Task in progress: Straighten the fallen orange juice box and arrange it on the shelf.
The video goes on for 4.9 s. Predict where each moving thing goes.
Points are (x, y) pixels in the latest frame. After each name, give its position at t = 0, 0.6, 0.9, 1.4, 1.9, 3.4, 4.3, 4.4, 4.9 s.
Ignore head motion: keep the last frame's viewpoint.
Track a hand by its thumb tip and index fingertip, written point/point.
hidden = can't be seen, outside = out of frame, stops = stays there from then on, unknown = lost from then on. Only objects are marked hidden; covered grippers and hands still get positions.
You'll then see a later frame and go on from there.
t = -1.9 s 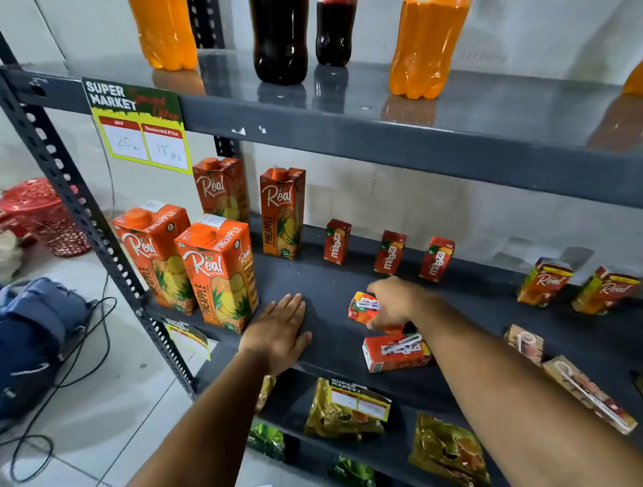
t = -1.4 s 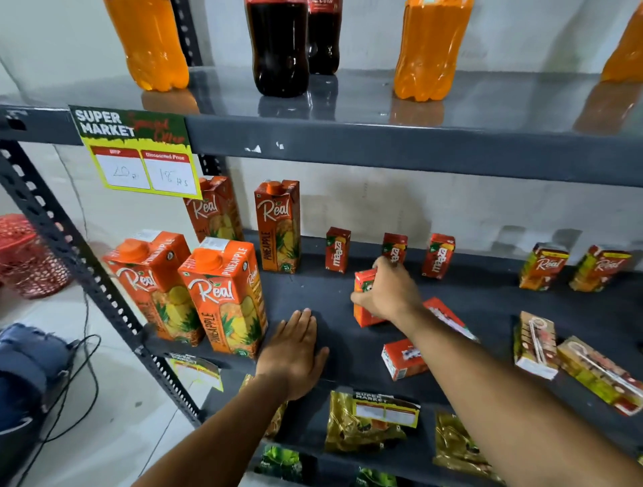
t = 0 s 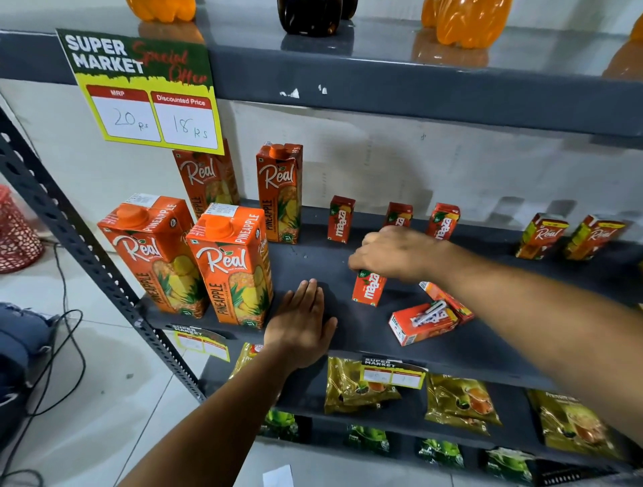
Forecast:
small orange Maaza juice box: (423, 322) (423, 322) (410, 325) (418, 319) (422, 287) stops
small orange Maaza juice box: (447, 300) (447, 300) (447, 300) (447, 300) (447, 300) (470, 279) (471, 285) (467, 288) (462, 285)
right hand: (380, 269)/(363, 270) (434, 315)/(415, 285) (417, 345)/(394, 306) (437, 318)/(414, 298) (427, 271)/(409, 266) (486, 278)/(469, 257) (478, 290)/(478, 263) (464, 285)/(489, 271) (483, 282)/(505, 253)

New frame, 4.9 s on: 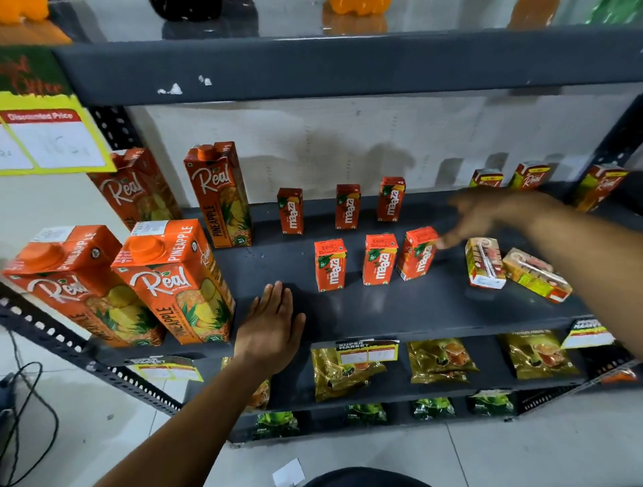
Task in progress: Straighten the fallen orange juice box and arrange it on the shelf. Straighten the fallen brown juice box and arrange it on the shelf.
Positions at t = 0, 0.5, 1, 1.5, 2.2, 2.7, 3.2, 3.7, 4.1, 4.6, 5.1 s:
small brown Real juice box: (596, 259) (596, 259) outside outside outside outside stops
small brown Real juice box: (537, 274) (537, 274) (537, 274) (537, 274) (537, 274) (537, 274) (535, 260) (540, 262) (549, 251) stops
small brown Real juice box: (485, 262) (485, 262) (485, 262) (485, 262) (485, 262) (485, 262) (485, 262) (485, 262) (485, 262) (485, 262) (471, 257)
left hand: (300, 313)/(285, 284) (472, 307)/(453, 270) (484, 304)/(449, 277) stops
right hand: (434, 246)/(450, 214) (562, 259)/(558, 228) (591, 271)/(624, 277) (627, 225)/(596, 217) (612, 240)/(592, 211) (598, 213)/(608, 198) (573, 281)/(563, 255) (563, 237)/(528, 240) (560, 245)/(580, 235) (522, 233)/(504, 206) (487, 262)/(472, 242)

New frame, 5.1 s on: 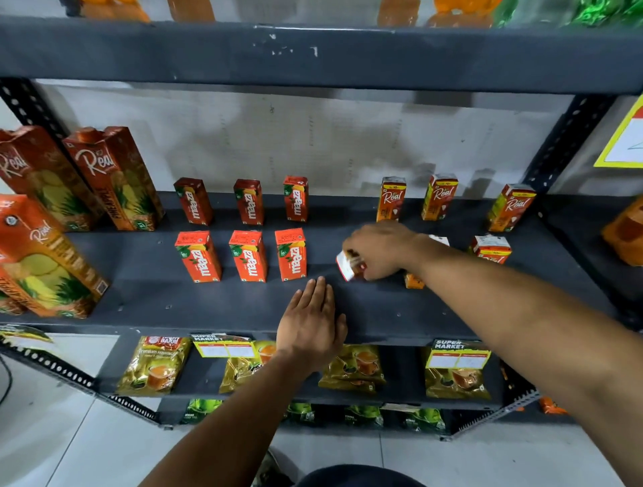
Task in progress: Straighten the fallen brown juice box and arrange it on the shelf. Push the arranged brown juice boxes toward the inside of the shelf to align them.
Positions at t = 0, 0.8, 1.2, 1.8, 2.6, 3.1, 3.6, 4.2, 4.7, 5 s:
small brown Real juice box: (487, 254) (487, 254) (487, 254) (490, 262) (464, 262) (488, 281) (517, 303) (505, 302) (506, 310) (506, 310)
small brown Real juice box: (422, 265) (422, 265) (422, 265) (422, 265) (428, 262) (451, 282) (484, 302) (476, 301) (481, 306) (481, 306)
small brown Real juice box: (352, 264) (357, 261) (364, 262) (362, 254) (395, 261) (418, 278) (451, 298) (448, 298) (455, 301) (455, 301)
left hand: (342, 313)/(327, 281) (342, 313)/(327, 282) (342, 313)/(327, 282) (366, 288)/(350, 255) (409, 290)/(399, 258) (439, 312)/(420, 277) (476, 337)/(443, 293) (475, 336)/(442, 291) (393, 364)/(347, 307) (219, 292)/(167, 265)
right hand: (358, 271)/(350, 249) (356, 253)/(354, 236) (380, 247)/(348, 237) (486, 294)/(486, 247) (446, 288)/(443, 262) (460, 312)/(462, 279) (496, 335)/(500, 312) (493, 336)/(490, 298) (548, 414)/(551, 382) (387, 369)/(380, 347)

